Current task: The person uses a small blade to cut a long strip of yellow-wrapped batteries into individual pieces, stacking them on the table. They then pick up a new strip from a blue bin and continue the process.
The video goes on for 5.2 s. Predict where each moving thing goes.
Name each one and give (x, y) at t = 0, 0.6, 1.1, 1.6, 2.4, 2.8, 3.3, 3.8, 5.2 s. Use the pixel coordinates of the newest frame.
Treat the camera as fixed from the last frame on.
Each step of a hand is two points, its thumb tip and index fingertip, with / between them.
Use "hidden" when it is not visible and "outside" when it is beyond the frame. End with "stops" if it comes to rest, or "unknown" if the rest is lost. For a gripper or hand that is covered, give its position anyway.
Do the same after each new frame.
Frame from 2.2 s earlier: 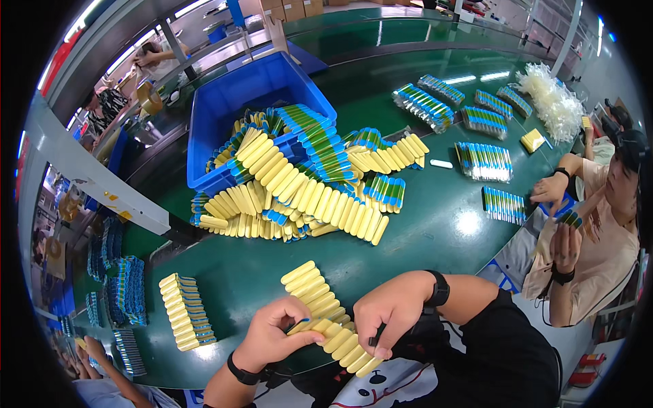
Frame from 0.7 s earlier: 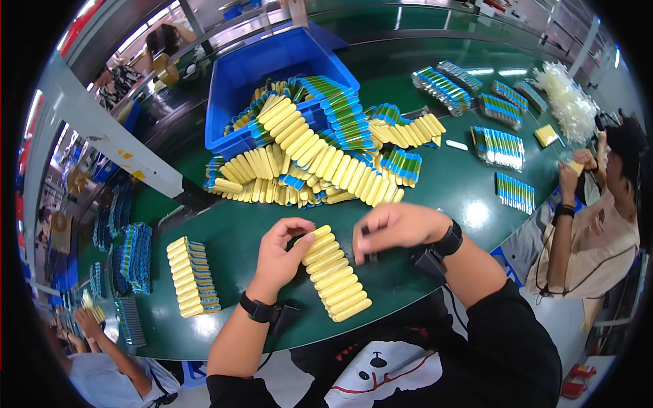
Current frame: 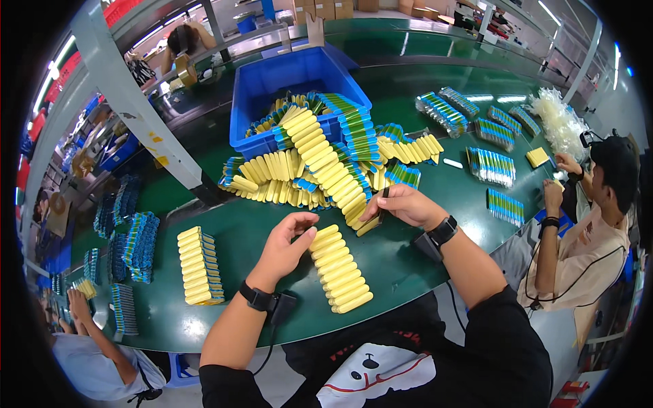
small black blade: (384, 202) (398, 204) (391, 209) (388, 195) (380, 196) (383, 197) (377, 202) (401, 184) (394, 195)
long yellow and blue battery strip: (329, 169) (350, 178) (279, 99) (316, 137) (287, 141) (264, 116) (299, 145) (308, 143) (243, 168)
left hand: (315, 230)/(317, 216) (343, 176)/(347, 164) (213, 36)/(212, 29) (341, 165)/(337, 152) (253, 85)/(252, 81) (201, 36)/(198, 33) (285, 142)/(276, 118) (281, 140)/(275, 115) (136, 96)/(146, 71)
right hand: (380, 201)/(371, 212) (399, 196)/(390, 209) (385, 201)/(375, 214) (384, 188)/(372, 199) (375, 195)/(364, 207) (377, 196)/(366, 207) (371, 200)/(363, 212) (398, 180)/(387, 185) (385, 195)/(375, 201)

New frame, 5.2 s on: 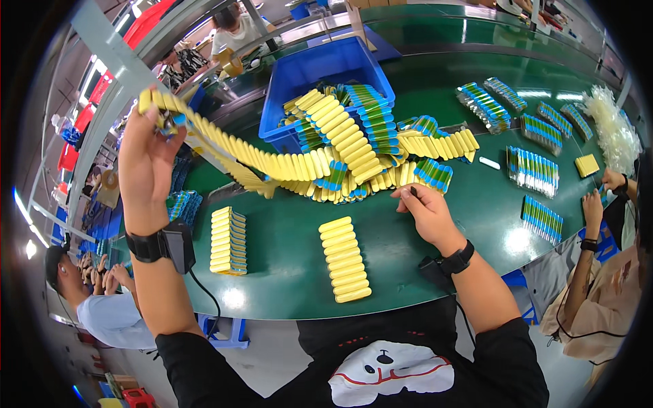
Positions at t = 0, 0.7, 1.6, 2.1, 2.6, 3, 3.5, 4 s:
small black blade: (413, 192) (411, 192) (409, 204) (410, 208) (412, 197) (331, 191) (303, 233) (296, 237)
long yellow and blue battery strip: (260, 160) (280, 116) (340, 139) (346, 154) (358, 173) (352, 166) stops
long yellow and blue battery strip: hidden hidden hidden hidden hidden hidden (339, 90) (352, 101)
left hand: (153, 113)/(164, 88) (259, 138)/(255, 97) (325, 122)/(313, 104) (325, 168)/(330, 151) (333, 196)/(333, 174) (335, 216)/(340, 198) (315, 231)/(316, 227) (313, 234)/(314, 226)
right hand: (403, 191)/(394, 197) (401, 194)/(393, 200) (398, 205)/(391, 207) (397, 208)/(391, 211) (403, 196)/(387, 195) (315, 203)/(297, 196) (311, 63)/(322, 61) (346, 98)/(353, 90)

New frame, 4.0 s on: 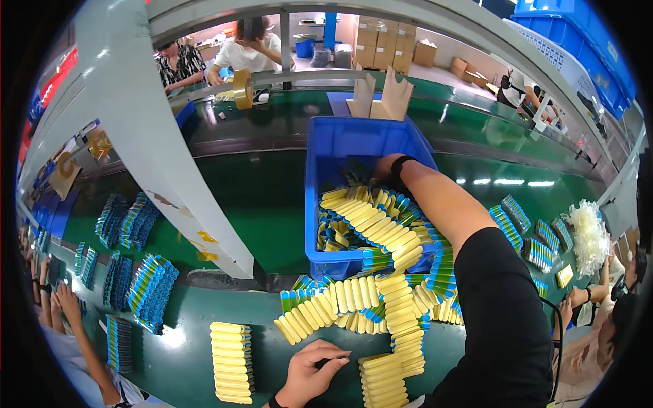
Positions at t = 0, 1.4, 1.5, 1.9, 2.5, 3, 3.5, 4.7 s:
small black blade: (324, 362) (335, 351) (336, 351) (339, 353) (334, 348) (335, 351) (336, 351) (330, 339)
long yellow and blue battery strip: (372, 189) (638, 194) (640, 197) (625, 227) (452, 251) (391, 234) (395, 245) (606, 321)
left hand: (346, 360)/(347, 353) (355, 345)/(356, 340) (356, 346)/(357, 340) (359, 347)/(359, 342) (351, 343)/(351, 339) (354, 347)/(351, 341) (355, 347)/(354, 341) (332, 341)/(324, 334)

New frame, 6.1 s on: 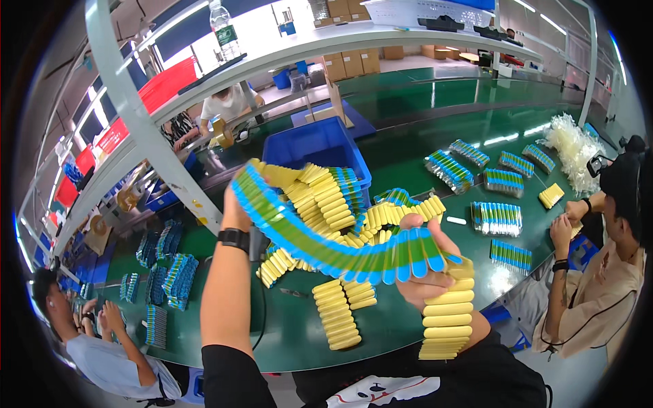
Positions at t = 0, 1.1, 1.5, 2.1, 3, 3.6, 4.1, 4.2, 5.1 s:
long yellow and blue battery strip: (342, 245) (312, 211) (312, 201) (316, 210) (302, 190) (308, 205) (288, 179) (300, 196) hidden
long yellow and blue battery strip: (332, 257) (365, 215) (358, 217) (347, 223) (342, 229) (344, 231) (341, 228) (349, 227) (319, 260)
left hand: (248, 170)/(258, 165) (315, 158)/(303, 153) (285, 149)/(286, 135) (274, 155)/(265, 145) (254, 111)/(256, 98) (307, 204)/(303, 195) (257, 117)/(254, 107) (272, 140)/(269, 129) (267, 234)/(296, 212)
right hand: (434, 216)/(421, 220) (366, 276)/(325, 262) (361, 285)/(319, 271) (348, 306)/(310, 282) (344, 309)/(309, 293) (346, 304)/(313, 289) (348, 304)/(313, 289) (348, 300)/(313, 286) (359, 313)/(340, 302)

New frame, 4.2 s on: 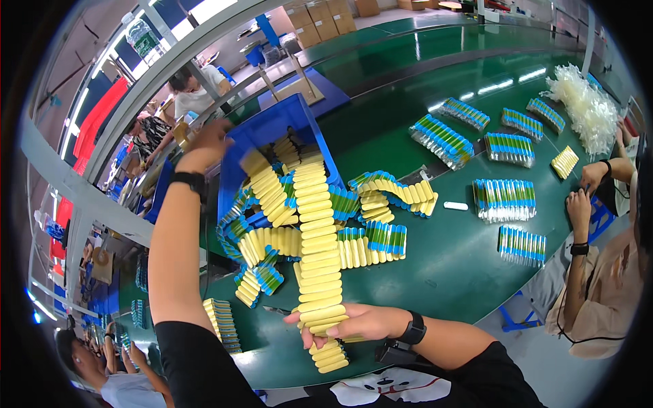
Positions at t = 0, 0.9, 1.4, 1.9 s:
long yellow and blue battery strip: (318, 245) (277, 304) (227, 232) (228, 238)
left hand: (226, 141)/(222, 129) (213, 287)/(242, 249) (162, 164)/(163, 141) (151, 202)/(165, 172)
right hand: (324, 336)/(286, 320) (333, 355)/(316, 337) (285, 304)/(279, 287) (302, 296)/(298, 283)

